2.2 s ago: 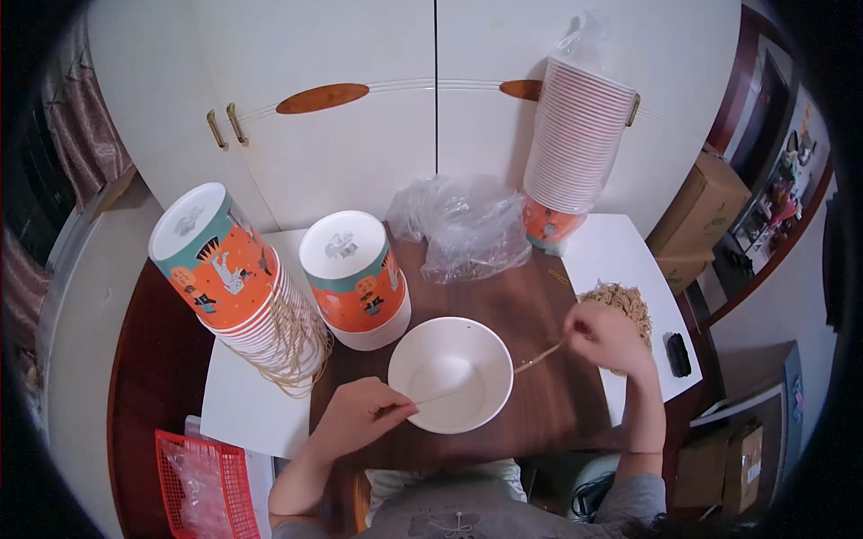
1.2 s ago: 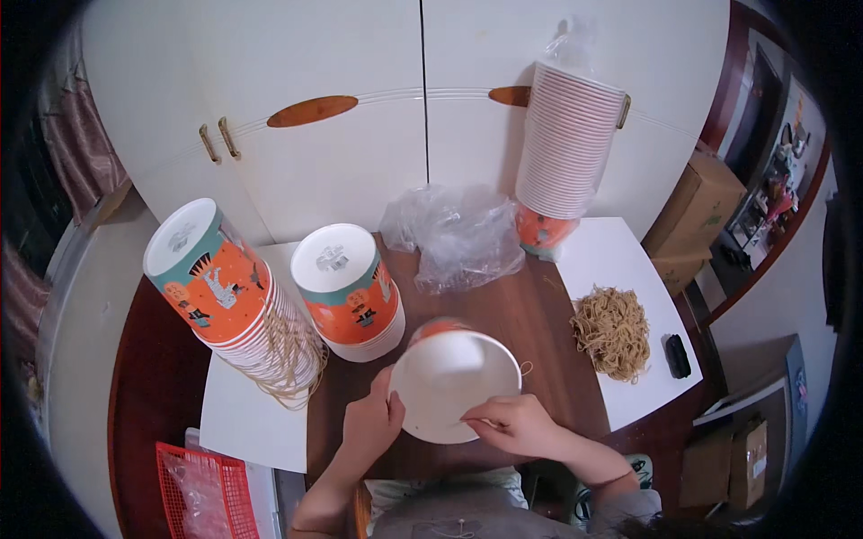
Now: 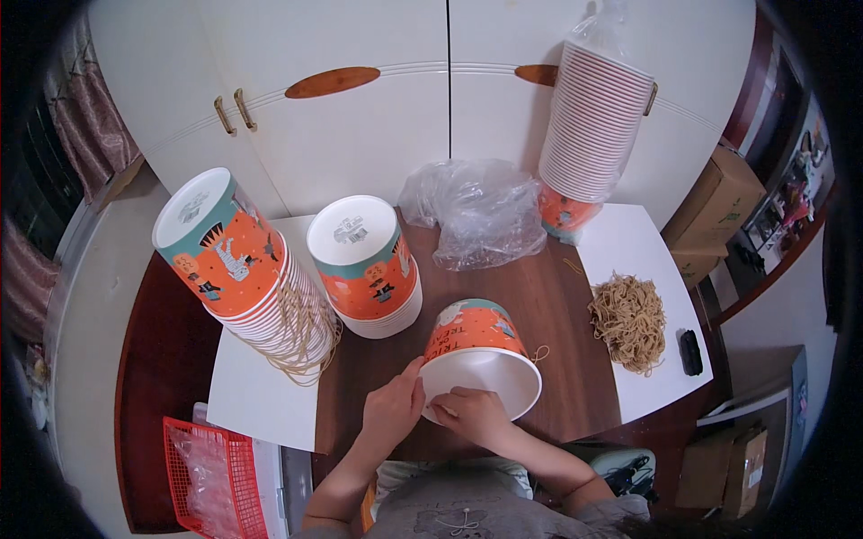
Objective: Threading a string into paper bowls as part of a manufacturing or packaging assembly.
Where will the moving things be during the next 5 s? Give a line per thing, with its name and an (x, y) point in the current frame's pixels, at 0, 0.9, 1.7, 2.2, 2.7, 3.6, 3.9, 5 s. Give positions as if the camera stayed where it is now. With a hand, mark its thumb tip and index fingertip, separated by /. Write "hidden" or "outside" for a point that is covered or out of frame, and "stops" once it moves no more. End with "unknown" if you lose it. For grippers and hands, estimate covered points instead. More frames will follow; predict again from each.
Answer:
orange paper bowl with white interior: (480, 364) (489, 349) (478, 334) (475, 342) (468, 341) stops
piece of tan string: (537, 357) hidden (539, 359) (430, 398) (457, 381) (463, 412) (459, 410) (446, 391)
left hand: (420, 381)/(419, 358) (429, 379)/(422, 357) (437, 392)/(432, 385) (376, 384)/(378, 382) (441, 377)/(448, 366) (449, 389)/(455, 384) (449, 390)/(449, 386) (439, 383)/(436, 376)
right hand: (437, 411)/(439, 405) (453, 409)/(448, 392) (457, 390)/(445, 362) (463, 403)/(446, 372) (468, 386)/(453, 360) (466, 395)/(470, 383) (465, 393)/(469, 384) (457, 395)/(459, 389)

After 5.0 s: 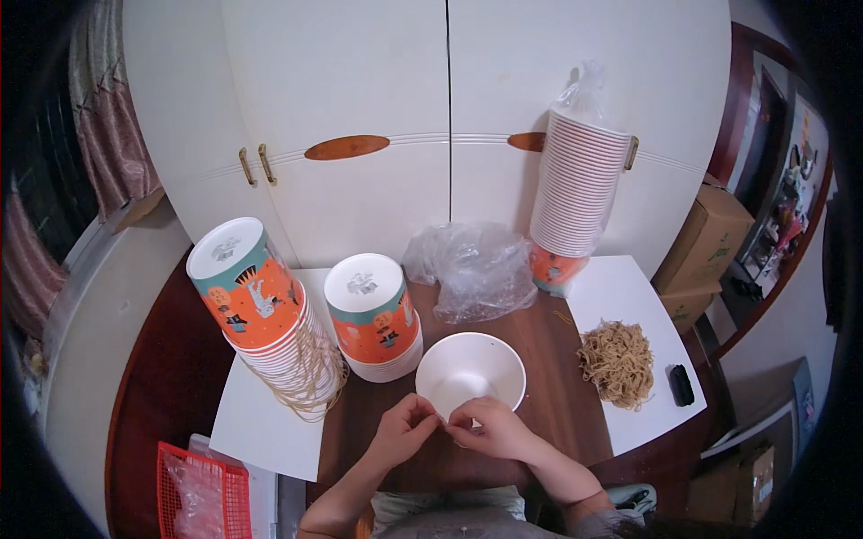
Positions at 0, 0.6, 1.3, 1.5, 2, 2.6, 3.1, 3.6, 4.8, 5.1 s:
piece of tan string: (444, 424) (447, 407) (440, 415) (433, 416) (433, 409) (434, 430) (429, 423) (425, 416) (429, 419) (433, 425)
left hand: (437, 418)/(434, 412) (422, 414)/(421, 398) (431, 415)/(435, 410) (427, 413)/(431, 408) (419, 410)/(419, 409) (422, 416)/(413, 410) (428, 435)/(420, 426) (416, 424)/(415, 415) (420, 419)/(426, 415) (418, 424)/(424, 419)
right hand: (453, 427)/(455, 422) (460, 403)/(460, 398) (439, 403)/(436, 399) (441, 415)/(443, 409) (445, 428)/(447, 420) (429, 424)/(430, 399) (431, 416)/(438, 397) (433, 417)/(438, 399) (431, 416)/(433, 406) (441, 420)/(433, 412)

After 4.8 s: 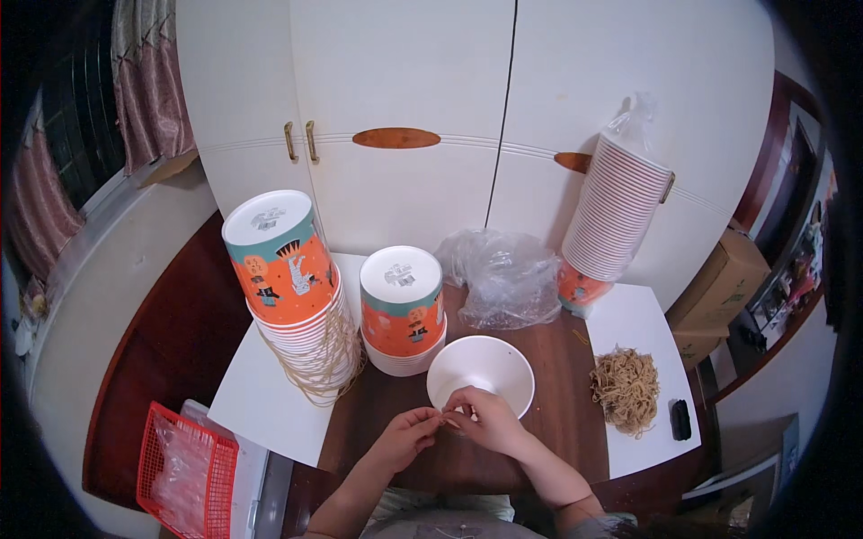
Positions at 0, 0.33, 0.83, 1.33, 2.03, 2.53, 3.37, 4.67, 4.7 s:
orange paper bowl with white interior: (480, 379) (480, 379) (480, 379) (480, 379) (480, 379) (480, 379) (480, 379) (452, 389) (449, 390)
piece of tan string: (445, 418) (449, 425) (441, 421) (447, 420) (447, 419) (449, 419) (445, 422) (476, 458) (479, 454)
left hand: (435, 417)/(441, 414) (433, 421)/(439, 418) (435, 421)/(440, 416) (441, 419)/(440, 416) (440, 416)/(440, 412) (437, 412)/(438, 408) (444, 429)/(443, 417) (458, 443)/(456, 437) (462, 445)/(459, 439)
right hand: (449, 415)/(453, 406) (459, 420)/(453, 412) (449, 424)/(446, 416) (454, 419)/(453, 411) (455, 416)/(453, 411) (457, 417)/(457, 412) (453, 427)/(450, 420) (490, 454)/(489, 436) (504, 453)/(503, 430)

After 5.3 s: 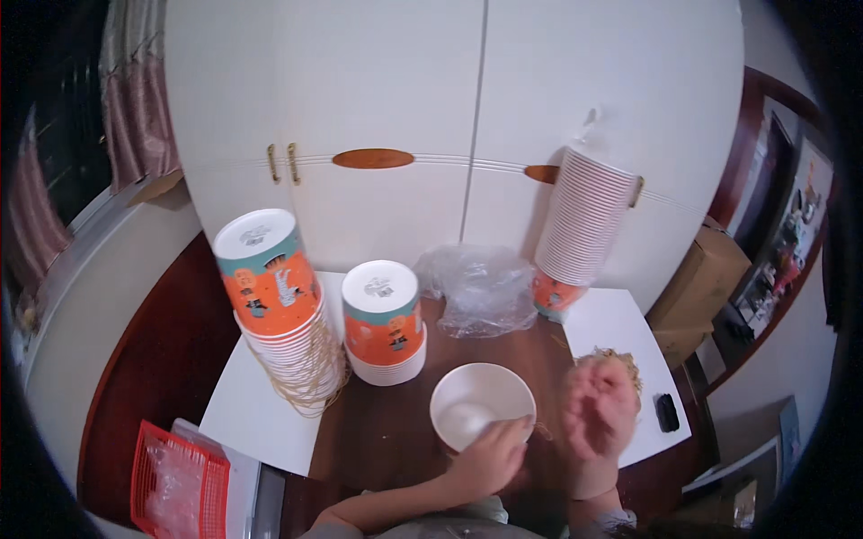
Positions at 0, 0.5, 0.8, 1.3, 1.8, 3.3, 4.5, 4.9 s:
orange paper bowl with white interior: (483, 408) (481, 407) (481, 407) (481, 407) (481, 407) (479, 418) (471, 394) (480, 412)
piece of tan string: (542, 431) (497, 434) (486, 425) (493, 424) (503, 425) (510, 426) (500, 388) (434, 429)
left hand: (521, 445)/(524, 418) (498, 437)/(502, 423) (475, 432)/(476, 427) (432, 430)/(439, 421) (439, 403)/(425, 371) (437, 449)/(419, 429) (427, 436)/(423, 432) (405, 424)/(406, 422)
right hand: (607, 398)/(601, 371) (522, 402)/(521, 379) (491, 419)/(493, 393) (451, 434)/(453, 406) (458, 431)/(456, 424) (438, 437)/(437, 432) (439, 433)/(442, 432) (455, 429)/(452, 417)

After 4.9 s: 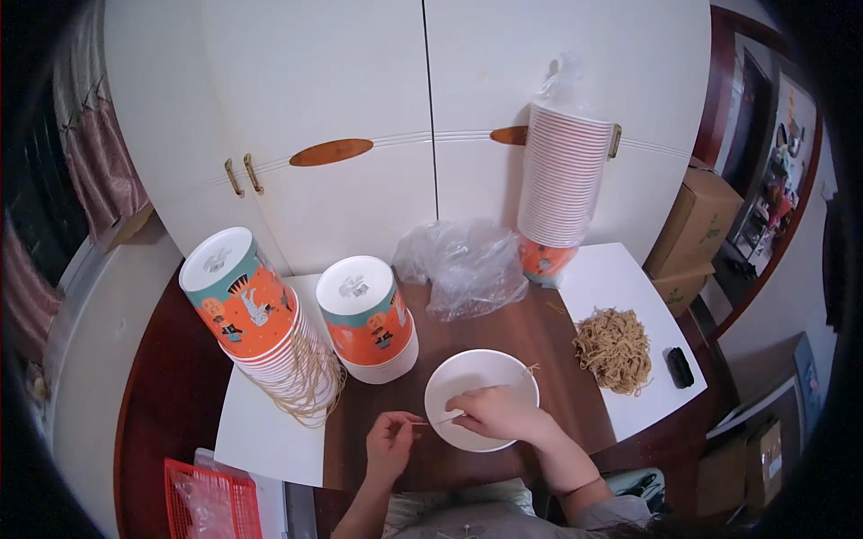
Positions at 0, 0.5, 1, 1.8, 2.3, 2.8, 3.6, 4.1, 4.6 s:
left hand: (408, 421)/(409, 419) (420, 401)/(420, 401) (442, 410)/(442, 409) (426, 413)/(423, 408) (430, 420)/(424, 412) (426, 432)/(418, 424) (421, 428)/(423, 419) (426, 427)/(426, 414) (424, 422)/(426, 414)
right hand: (458, 420)/(454, 408) (460, 410)/(451, 405) (459, 401)/(446, 399) (449, 435)/(446, 427) (433, 426)/(434, 401) (438, 423)/(441, 399) stops

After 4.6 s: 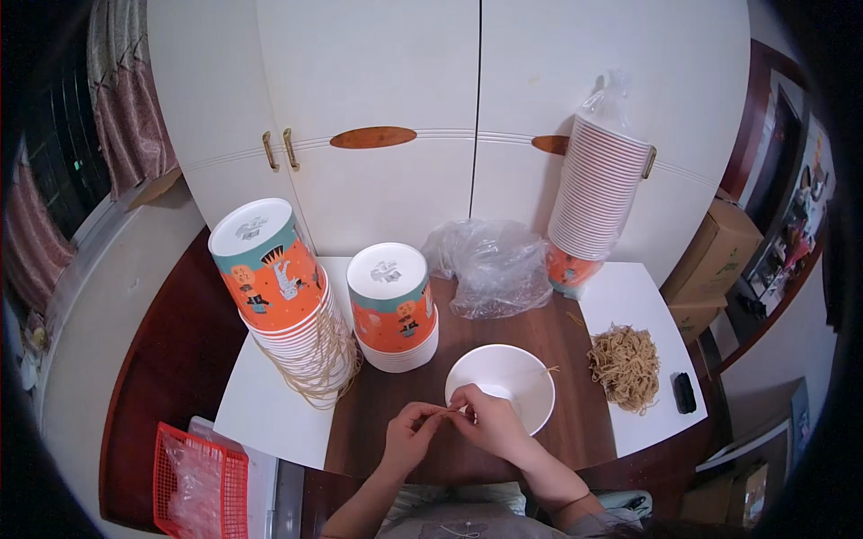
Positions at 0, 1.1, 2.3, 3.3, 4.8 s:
left hand: (439, 415)/(441, 408) (436, 414)/(445, 413) (449, 419)/(446, 412) (445, 419)/(444, 414) (453, 427)/(448, 418)

